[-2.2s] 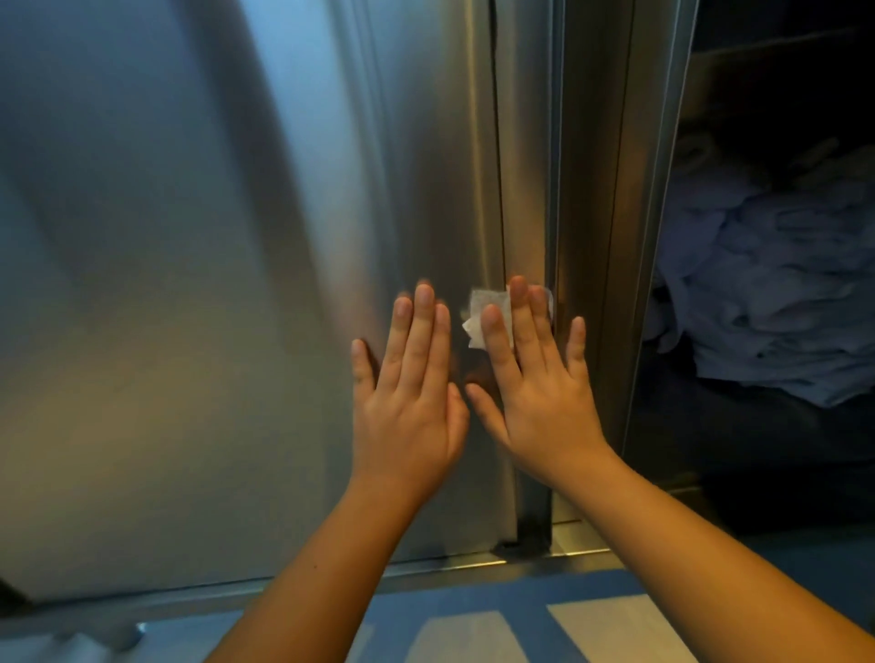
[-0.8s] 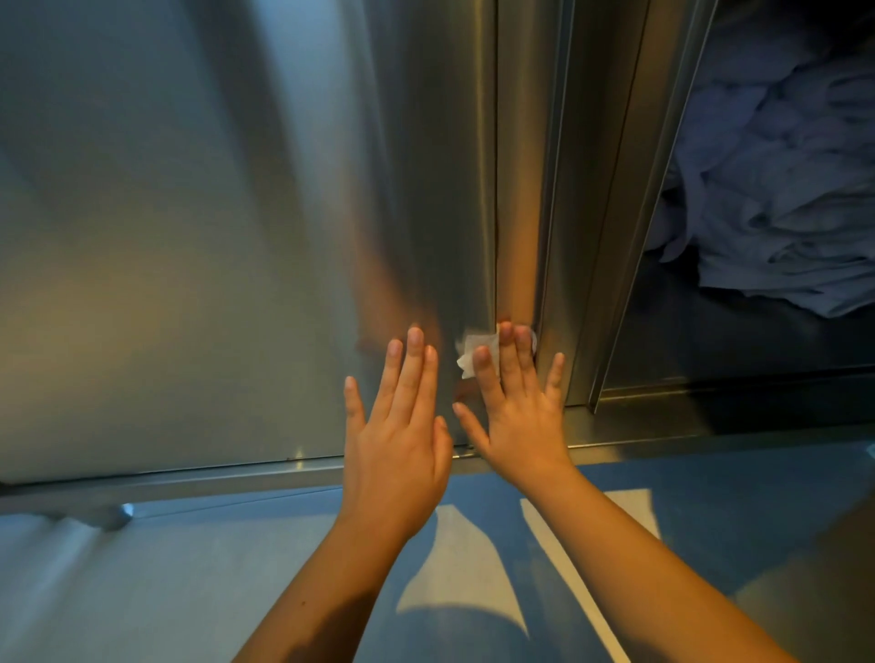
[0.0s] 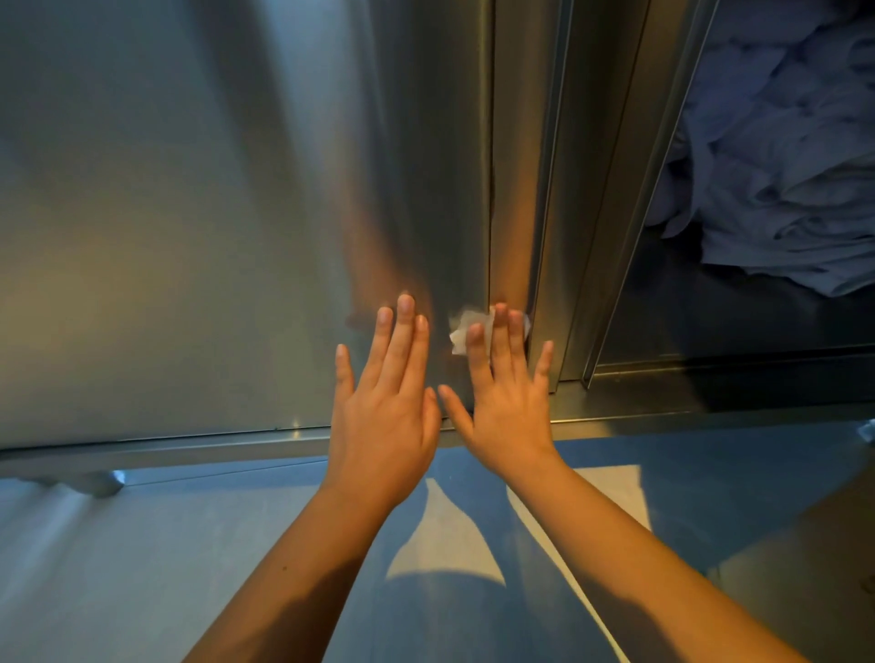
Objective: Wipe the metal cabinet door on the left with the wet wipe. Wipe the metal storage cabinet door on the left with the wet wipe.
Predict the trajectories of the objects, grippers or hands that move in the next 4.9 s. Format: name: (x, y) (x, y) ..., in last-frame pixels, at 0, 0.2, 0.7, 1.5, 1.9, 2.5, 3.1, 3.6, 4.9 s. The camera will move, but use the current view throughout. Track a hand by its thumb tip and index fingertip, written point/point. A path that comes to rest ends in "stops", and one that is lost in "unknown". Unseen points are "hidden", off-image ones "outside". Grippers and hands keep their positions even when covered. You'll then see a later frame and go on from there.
white wet wipe: (488, 332) (487, 379) (491, 333) outside hidden hidden hidden hidden hidden
left hand: (430, 380)/(413, 312) (426, 383)/(413, 313) (426, 373)/(407, 301) outside unknown
right hand: (438, 381)/(479, 313) (445, 427)/(476, 360) (439, 384)/(481, 308) outside unknown

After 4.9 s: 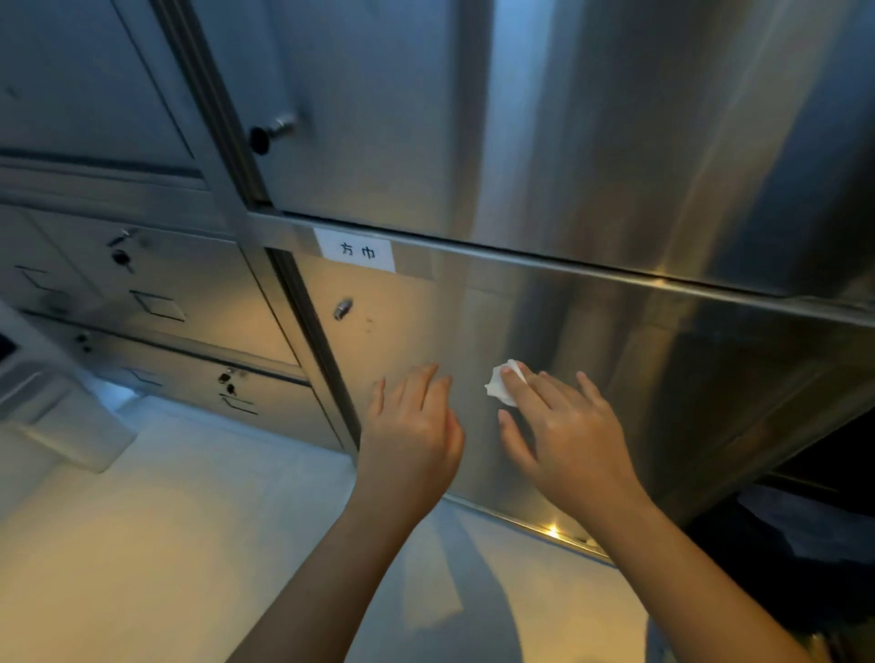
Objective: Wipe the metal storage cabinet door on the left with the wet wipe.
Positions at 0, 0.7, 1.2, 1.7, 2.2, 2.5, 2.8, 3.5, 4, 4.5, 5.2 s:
white wet wipe: (507, 383) (430, 423) (154, 513) (114, 437) (216, 346) (263, 306) (297, 298) (315, 304) (315, 303) (313, 286) (304, 269)
left hand: (444, 411)/(442, 387) (385, 529)/(370, 472) (39, 558)/(41, 499) (29, 503)/(37, 458) (137, 348)/(171, 335) (223, 319)/(243, 292) (264, 314)/(279, 286) (294, 304)/(280, 274) stops
right hand: (509, 414)/(514, 375) (441, 473)/(440, 410) (140, 560)/(166, 489) (104, 485)/(122, 428) (213, 380)/(224, 339) (253, 330)/(269, 298) (291, 327)/(296, 289) (305, 312)/(304, 291) (305, 316)/(314, 291) (305, 303)/(308, 270) (298, 274)/(288, 247)

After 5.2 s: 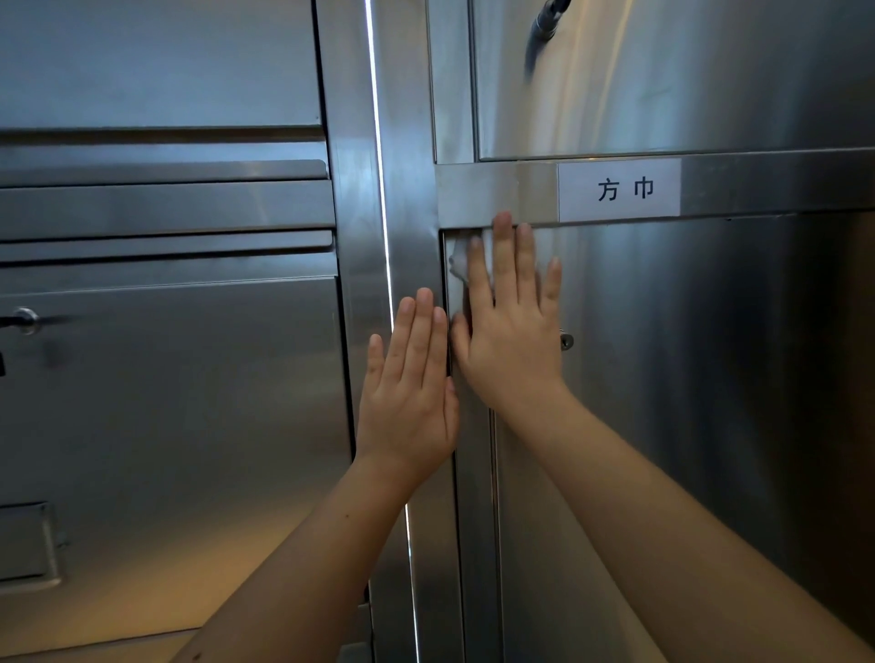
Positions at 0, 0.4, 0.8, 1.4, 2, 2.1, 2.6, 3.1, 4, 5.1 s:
white wet wipe: (492, 269) (492, 272) (490, 270) (493, 274) (494, 289) (494, 304) (498, 367) (498, 355) (500, 383) (509, 650)
left hand: (443, 369)/(429, 304) (443, 370)/(428, 306) (443, 370)/(429, 305) (444, 370)/(429, 306) (446, 373)/(430, 310) (446, 389)/(432, 327) (452, 435)/(429, 376) (448, 435)/(427, 375) (452, 486)/(435, 429) outside/(444, 636)
right hand: (461, 298)/(481, 222) (457, 299)/(478, 226) (459, 300)/(481, 233) (460, 311)/(482, 245) (463, 330)/(482, 261) (467, 348)/(484, 280) (470, 408)/(490, 345) (470, 395)/(487, 331) (471, 422)/(489, 363) outside/(497, 626)

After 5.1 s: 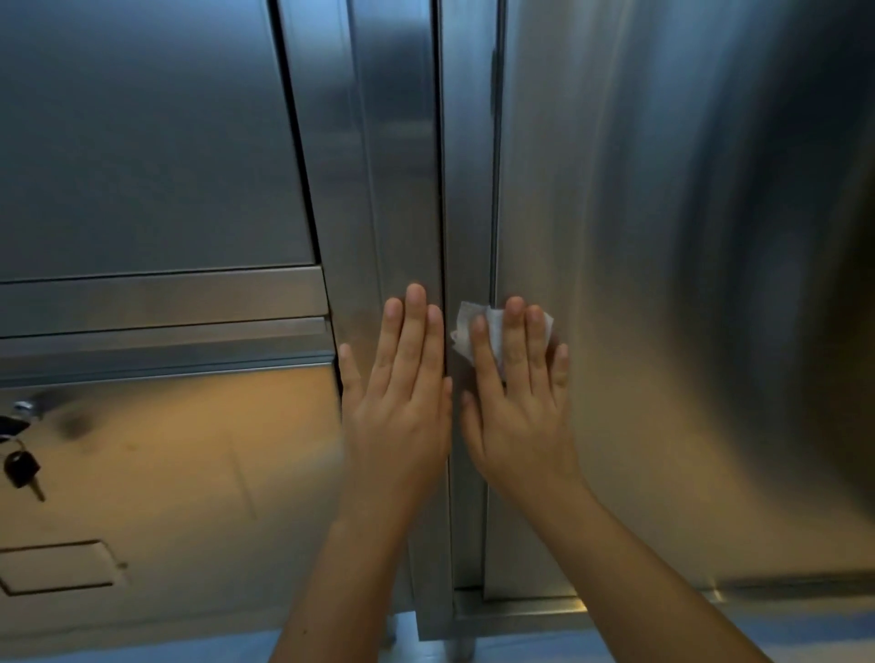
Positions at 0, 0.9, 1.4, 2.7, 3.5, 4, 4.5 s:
white wet wipe: (502, 335) (503, 296) (499, 394) (498, 414) (491, 536) (490, 550) (491, 587)
left hand: (436, 370)/(420, 305) (430, 403)/(419, 339) (434, 421)/(419, 352) (438, 502)/(430, 434) (430, 571)/(432, 501) (441, 568)/(433, 503) (441, 564)/(433, 502)
right hand: (469, 372)/(489, 308) (467, 339)/(494, 272) (467, 432)/(489, 373) (468, 451)/(492, 396) (471, 569)/(492, 514) (468, 583)/(487, 531) (468, 623)/(485, 567)

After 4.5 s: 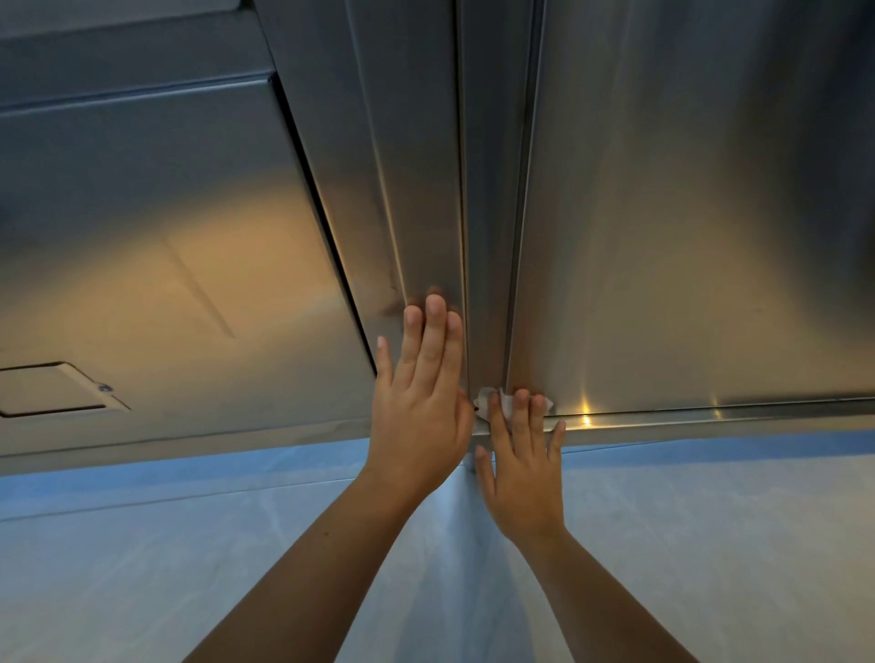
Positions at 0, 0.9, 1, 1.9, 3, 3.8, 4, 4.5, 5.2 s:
white wet wipe: (511, 405) (511, 399) (510, 393) (544, 150) hidden hidden hidden hidden hidden
left hand: (455, 380)/(443, 304) (444, 383)/(441, 306) (444, 381)/(440, 307) (421, 164)/(370, 34) unknown
right hand: (486, 437)/(505, 386) (491, 433)/(505, 378) (494, 427)/(506, 372) (493, 217)/(532, 117) unknown

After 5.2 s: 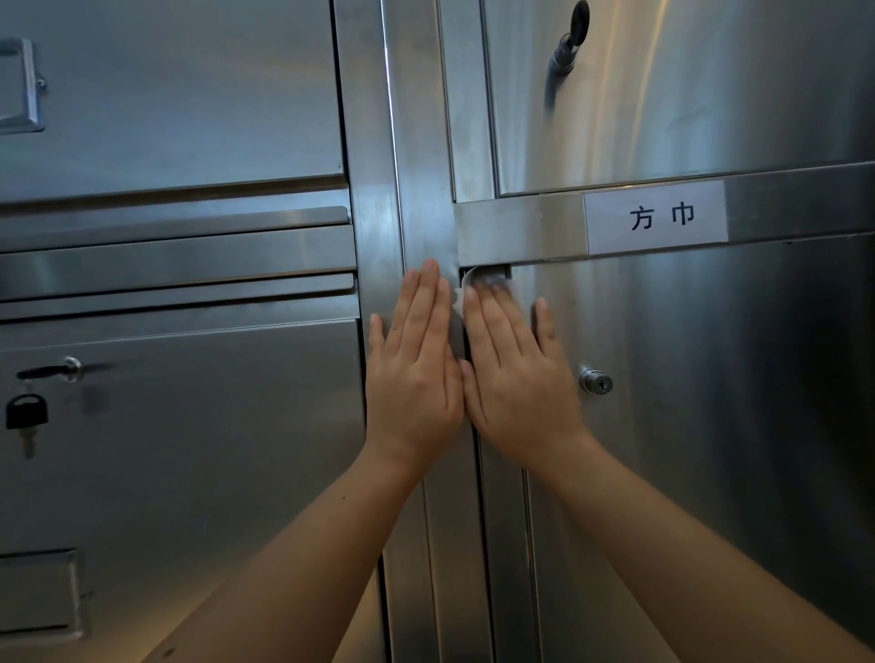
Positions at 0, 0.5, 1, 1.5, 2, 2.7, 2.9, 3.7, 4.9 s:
white wet wipe: (481, 298) (480, 289) (486, 290) (486, 290) (485, 288) (493, 382) (496, 410) (492, 353) (493, 375)
left hand: (447, 342)/(438, 276) (446, 341)/(437, 277) (434, 363)/(436, 290) (435, 368)/(432, 298) (435, 370)/(432, 298) (444, 436)/(436, 365) (444, 439)/(435, 367) (444, 441)/(436, 371) (445, 487)/(435, 417)
right hand: (463, 344)/(480, 284) (453, 347)/(475, 278) (436, 382)/(474, 285) (438, 393)/(468, 284) (439, 388)/(469, 279) (449, 478)/(483, 377) (452, 503)/(485, 407) (448, 454)/(481, 348) (454, 448)/(483, 370)

